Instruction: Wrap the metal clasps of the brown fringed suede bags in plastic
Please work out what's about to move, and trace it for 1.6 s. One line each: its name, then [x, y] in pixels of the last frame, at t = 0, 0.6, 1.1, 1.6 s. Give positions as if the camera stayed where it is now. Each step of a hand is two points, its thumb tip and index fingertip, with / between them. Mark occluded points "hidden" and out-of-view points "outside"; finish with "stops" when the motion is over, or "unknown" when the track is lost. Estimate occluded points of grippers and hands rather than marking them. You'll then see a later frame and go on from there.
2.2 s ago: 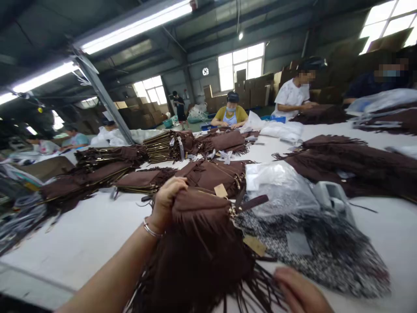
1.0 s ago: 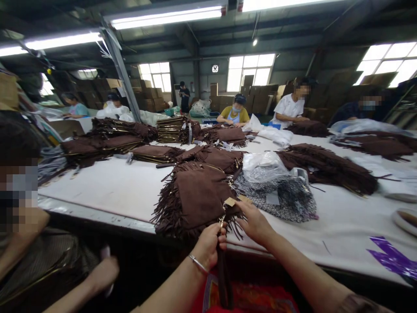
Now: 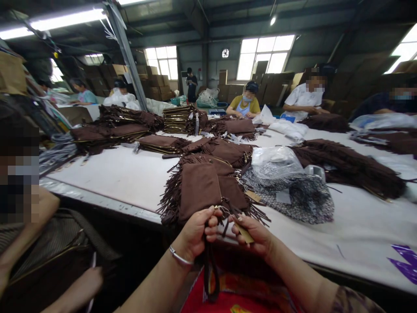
brown fringed suede bag with wrist strap: [199, 188] [202, 190] [200, 190] [221, 165]
left hand: [216, 208]/[221, 215] [225, 228]/[229, 233] [190, 179]/[184, 183] [211, 144]/[209, 145]

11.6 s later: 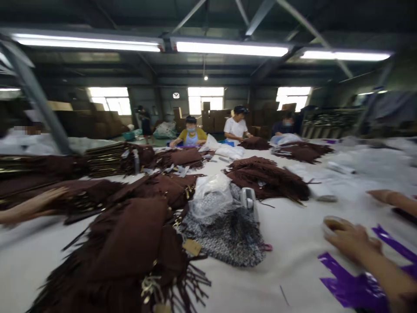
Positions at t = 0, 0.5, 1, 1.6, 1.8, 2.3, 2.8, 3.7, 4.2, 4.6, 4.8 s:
brown fringed suede bag with wrist strap: hidden [119, 250] [111, 256] [99, 263] [91, 269] [99, 265] [99, 265] [99, 265] [102, 262] [115, 251] [114, 251]

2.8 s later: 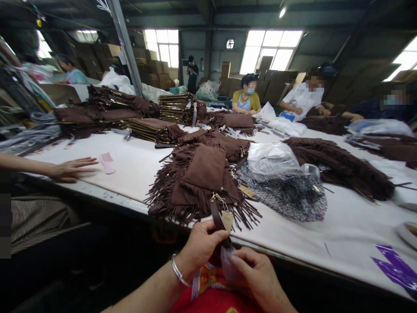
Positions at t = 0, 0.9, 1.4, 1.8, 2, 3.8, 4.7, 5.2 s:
long clear plastic sleeve: [230, 264] [234, 265] [234, 267] [236, 260] [240, 249] [217, 234] [203, 237] [201, 236]
left hand: [228, 234]/[231, 226] [228, 239]/[231, 234] [220, 212]/[226, 223] [220, 192]/[222, 194] [220, 194]/[222, 196] [217, 204]/[218, 211] [203, 206]/[215, 218] [210, 209]/[212, 223]
right hand: [231, 258]/[229, 264] [231, 255]/[227, 256] [231, 250]/[231, 258] [233, 240]/[232, 253] [229, 217]/[230, 231] [214, 195]/[215, 199] [217, 196]/[218, 201] [221, 204]/[217, 199]

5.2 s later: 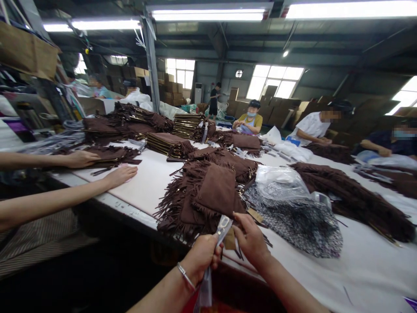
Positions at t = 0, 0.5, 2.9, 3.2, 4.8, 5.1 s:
brown fringed suede bag with wrist strap: [217, 190] [216, 190] [217, 192] [217, 191] hidden [193, 190]
long clear plastic sleeve: [212, 259] [219, 238] [223, 232] [222, 234] hidden hidden
left hand: [222, 230]/[223, 245] [222, 239]/[224, 250] [221, 239]/[223, 252] [218, 244]/[219, 251] unknown
right hand: [233, 226]/[229, 220] [224, 238]/[224, 241] [257, 247]/[257, 253] [222, 238]/[224, 251] unknown

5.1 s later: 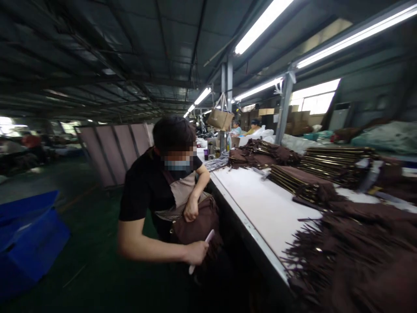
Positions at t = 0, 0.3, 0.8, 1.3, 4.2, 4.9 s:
brown fringed suede bag with wrist strap: [375, 265] outside outside outside outside outside
left hand: [217, 234]/[215, 235] outside outside outside unknown

